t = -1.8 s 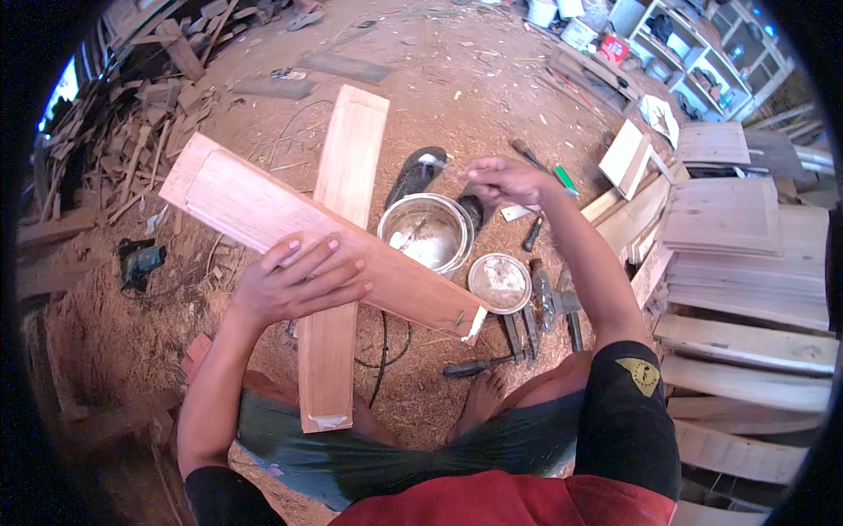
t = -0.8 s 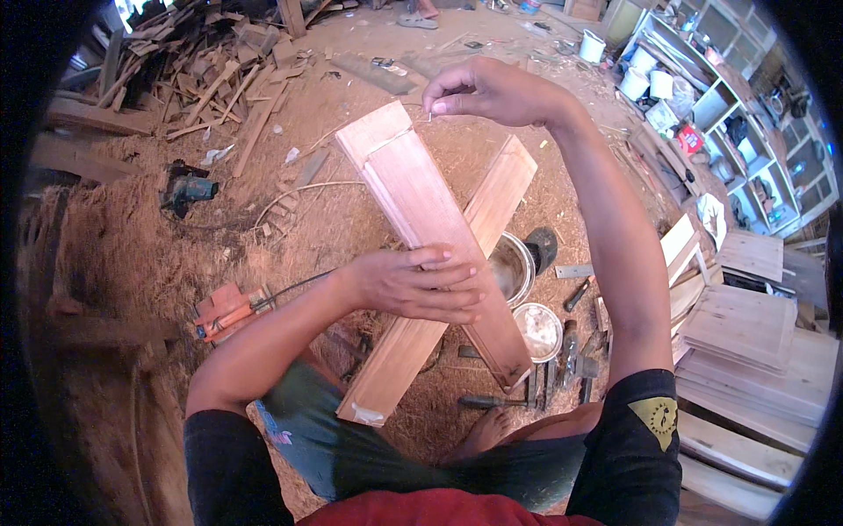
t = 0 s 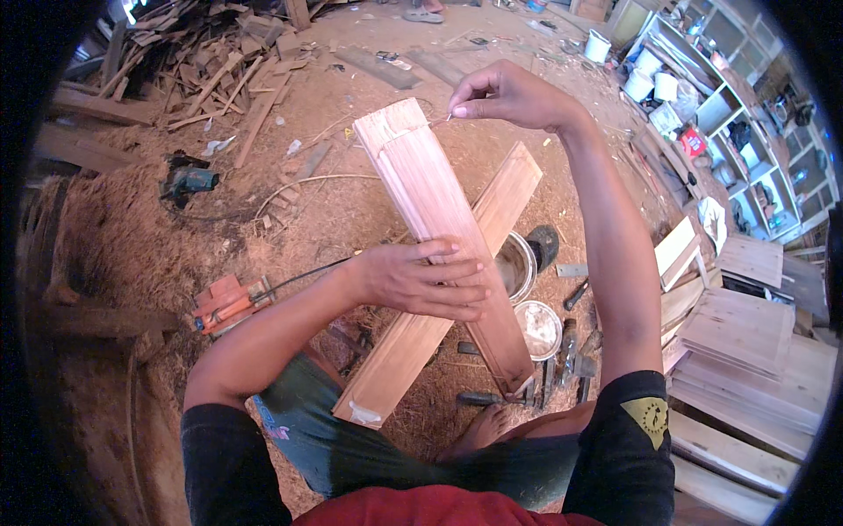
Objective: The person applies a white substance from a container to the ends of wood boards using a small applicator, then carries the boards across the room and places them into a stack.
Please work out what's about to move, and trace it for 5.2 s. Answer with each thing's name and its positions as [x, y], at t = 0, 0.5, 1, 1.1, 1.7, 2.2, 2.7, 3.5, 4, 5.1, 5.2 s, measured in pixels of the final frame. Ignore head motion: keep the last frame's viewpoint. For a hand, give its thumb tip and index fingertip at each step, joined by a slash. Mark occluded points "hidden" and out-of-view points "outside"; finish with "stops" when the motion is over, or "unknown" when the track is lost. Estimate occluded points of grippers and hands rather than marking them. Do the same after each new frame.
narrow wooden board with tenons: [448, 237] [418, 233] [376, 173] [381, 177] hidden hidden hidden hidden hidden hidden hidden
narrow wooden board with tenons: [419, 329] [399, 294] [328, 242] [331, 241] hidden hidden hidden hidden hidden hidden hidden
thin glue applicator stick: [439, 121] [545, 138] [498, 262] [498, 262] [498, 262] [498, 262] hidden hidden hidden hidden hidden
left hand: [449, 307]/[478, 308] [407, 273]/[440, 277] [315, 199]/[328, 167] [315, 198]/[330, 166] unknown
right hand: [456, 114]/[451, 112] [576, 150]/[570, 140] [519, 226]/[519, 217] [501, 244]/[504, 221] unknown

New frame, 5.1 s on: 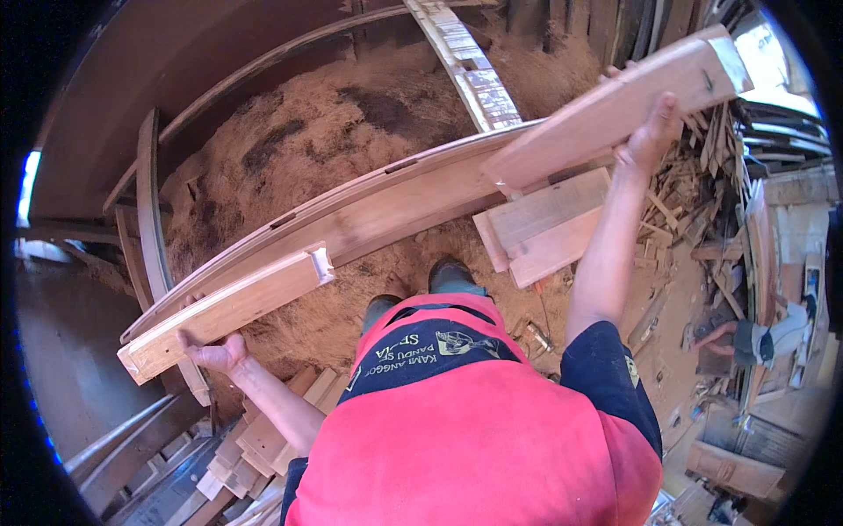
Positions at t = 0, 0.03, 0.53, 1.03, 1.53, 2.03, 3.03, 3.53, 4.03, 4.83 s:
narrow wooden board with tenons: [227, 310] [225, 315] [229, 339] [232, 345] [235, 345] [236, 345] [197, 299] [162, 265] [176, 207] [179, 204]
narrow wooden board with tenons: [613, 112] [599, 101] [430, 43] [395, 50] [384, 50] [390, 60] [391, 77] [397, 82] stops
left hand: [177, 334]/[184, 304] [178, 338]/[183, 308] [188, 373]/[188, 342] [195, 381]/[192, 354] [198, 383]/[196, 355] [199, 382]/[197, 354] [156, 321]/[167, 291] [124, 299]/[128, 261] [153, 233]/[155, 206] [159, 227]/[161, 202]
right hand: [672, 99]/[645, 70] [656, 84]/[629, 56] [452, 15]/[444, 17] [398, 33]/[400, 28] [382, 44]/[388, 33] [388, 58]/[392, 45] [394, 82]/[399, 62] [403, 80]/[412, 51] stops

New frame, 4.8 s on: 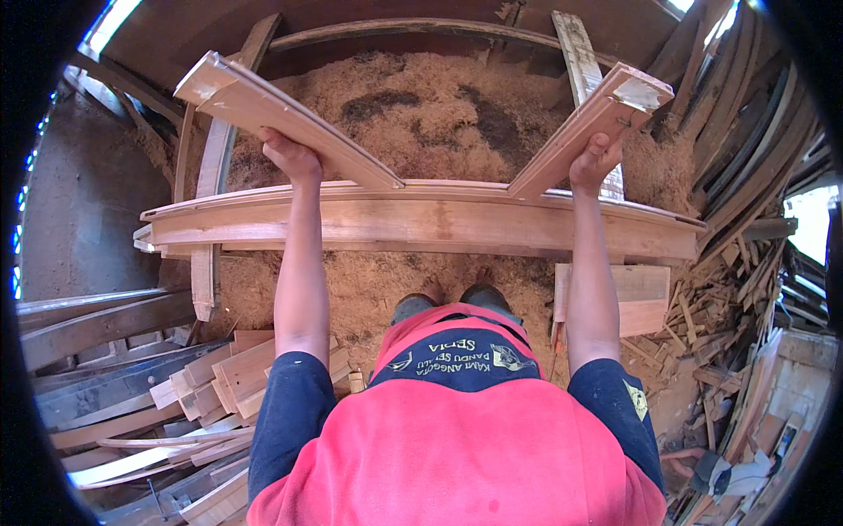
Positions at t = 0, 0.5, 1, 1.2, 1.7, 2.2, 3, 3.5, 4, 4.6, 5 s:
narrow wooden board with tenons: [292, 124] [343, 109] [344, 113] [348, 108] [349, 107] [308, 130] [306, 146] [307, 155] [317, 140] [343, 125] [346, 118]
narrow wooden board with tenons: [586, 134] [590, 135] [587, 133] [589, 132] [593, 132] [596, 116] [590, 124] [597, 115] [599, 116] [609, 128] [601, 131]
left hand: [262, 137]/[269, 110] [332, 127]/[345, 107] [337, 134]/[346, 113] [341, 129]/[349, 112] [350, 132]/[348, 123] [379, 198]/[378, 180] [388, 199]/[391, 185] [382, 203]/[383, 188] [383, 199]/[384, 183] [372, 152]/[333, 127] [385, 136]/[330, 115]
right hand: [600, 140]/[605, 109] [599, 141]/[606, 108] [600, 142]/[600, 113] [600, 145]/[600, 118] [603, 150]/[603, 117] [599, 159]/[599, 131] [602, 169]/[597, 147] [597, 162]/[601, 136] [592, 150]/[599, 121] stops

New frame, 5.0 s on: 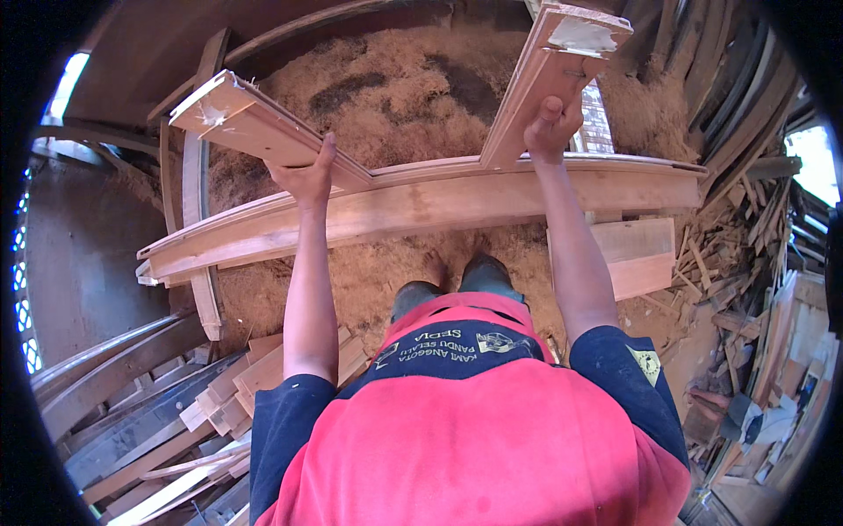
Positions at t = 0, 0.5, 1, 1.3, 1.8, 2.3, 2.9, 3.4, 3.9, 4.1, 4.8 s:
narrow wooden board with tenons: [274, 134] [288, 128] [299, 143] [299, 143] [299, 143] [299, 143] [299, 143] [299, 143] [299, 143] [299, 143] hidden
narrow wooden board with tenons: [547, 85] [547, 87] [518, 93] stops
pair of wide wooden boards: [626, 259] [626, 259] [626, 259] [626, 259] [626, 259] [626, 259] [626, 259] [626, 259] [626, 259] [626, 259] [617, 411]
left hand: [332, 133]/[274, 127] [321, 154]/[271, 144] [413, 385]/[410, 386] [405, 389]/[412, 386] [394, 375]/[402, 381] [322, 326]/[330, 330] [343, 321]/[349, 330] [356, 287]/[355, 298] [404, 237]/[397, 242] [417, 245]/[410, 257] [573, 361]/[568, 347]
right hand: [552, 103]/[555, 72] [561, 127]/[552, 116] [514, 249]/[518, 230] [471, 178]/[497, 163] [450, 170]/[484, 163] [476, 177]/[486, 173] [628, 189]/[639, 182] [648, 174]/[664, 167] [626, 278]/[618, 289] [586, 306]/[569, 307] [561, 415]/[555, 418]

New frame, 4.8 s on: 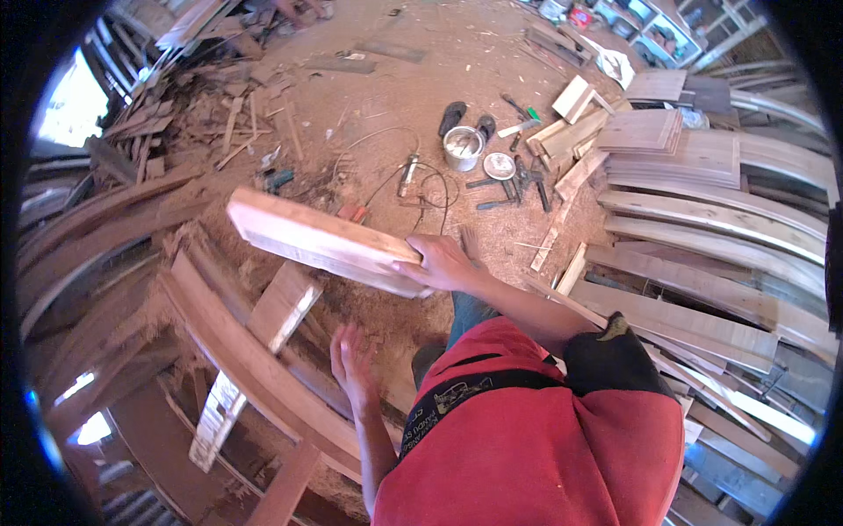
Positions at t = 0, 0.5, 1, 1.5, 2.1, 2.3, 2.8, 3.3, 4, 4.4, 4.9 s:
thin glue applicator stick: [465, 145] [465, 145] [466, 148] [467, 147] [478, 148] [483, 141] [473, 131] [468, 137] [470, 137] [456, 127] [454, 140]
pair of wide wooden boards: [329, 243] [421, 188] [388, 167] [387, 148] [401, 143] [408, 144] [417, 144] [415, 145] [412, 144] stops
left hand: [339, 345]/[343, 328] [407, 206]/[404, 210] [379, 175]/[374, 173] [387, 162]/[381, 154] [399, 156]/[394, 148] [405, 156]/[401, 149] stops
right hand: [397, 270]/[411, 253] [471, 188]/[469, 178] [471, 149]/[473, 149] [477, 140]/[478, 141] [491, 153]/[490, 151] [497, 148]/[496, 145] [483, 135]/[483, 132] [478, 143]/[475, 139] [479, 145]/[476, 141] [464, 135]/[461, 134] [460, 147]/[454, 143]

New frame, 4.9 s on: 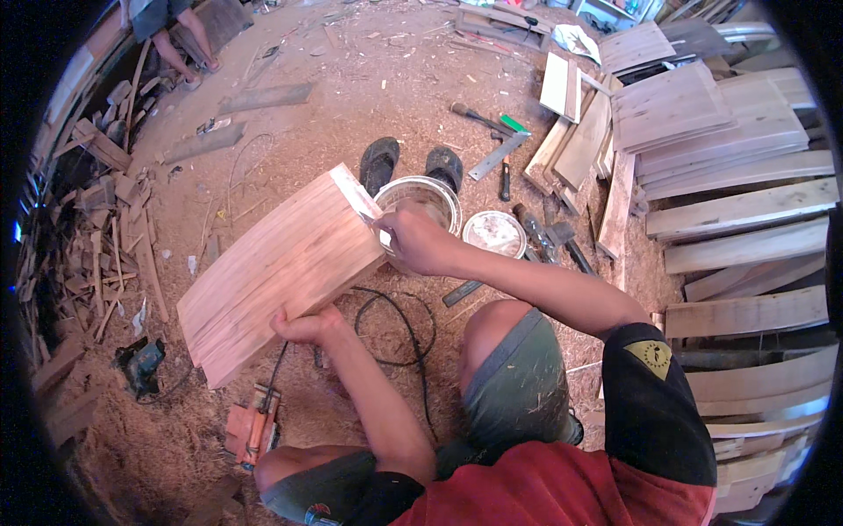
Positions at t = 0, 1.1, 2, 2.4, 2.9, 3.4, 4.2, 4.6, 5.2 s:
thin glue applicator stick: [374, 221] [399, 230] [428, 217] [409, 226] [439, 270] [409, 223] [428, 219] [407, 213] [451, 243]
pair of wide wooden boards: [283, 272] [268, 338] [313, 302] [306, 312] [298, 317] [295, 322] [315, 313] [312, 318] [303, 322]
left hand: [277, 307]/[273, 284] [215, 313]/[212, 283] [251, 278]/[254, 261] [245, 280]/[248, 270] [240, 289]/[244, 276] [230, 286]/[234, 271] [253, 281]/[256, 264] [250, 281]/[252, 268] [247, 294]/[248, 273]
right hand: [398, 233]/[379, 229] [420, 221]/[421, 221] [462, 213]/[461, 208] [448, 230]/[443, 222] [495, 257]/[487, 252] [425, 225]/[427, 226] [455, 221]/[453, 218] [433, 219]/[432, 218] [484, 248]/[479, 243]

